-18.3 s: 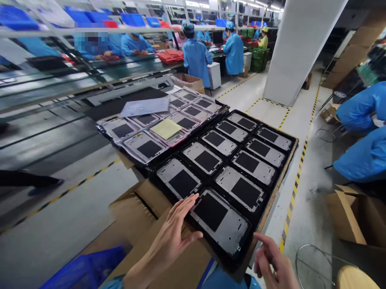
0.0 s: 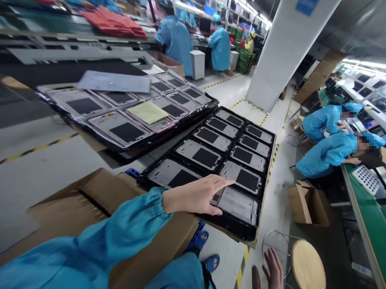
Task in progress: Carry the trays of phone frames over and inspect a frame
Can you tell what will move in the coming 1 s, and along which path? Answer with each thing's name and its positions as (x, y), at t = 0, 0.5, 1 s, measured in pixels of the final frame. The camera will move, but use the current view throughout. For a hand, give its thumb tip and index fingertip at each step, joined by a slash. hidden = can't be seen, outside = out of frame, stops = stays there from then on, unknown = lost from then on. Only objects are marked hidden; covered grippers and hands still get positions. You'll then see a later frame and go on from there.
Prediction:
silver phone frame with black patch: (241, 177) (240, 181) (245, 186)
left hand: (217, 216)/(234, 183) (236, 174)/(236, 170) (246, 169)/(244, 167)

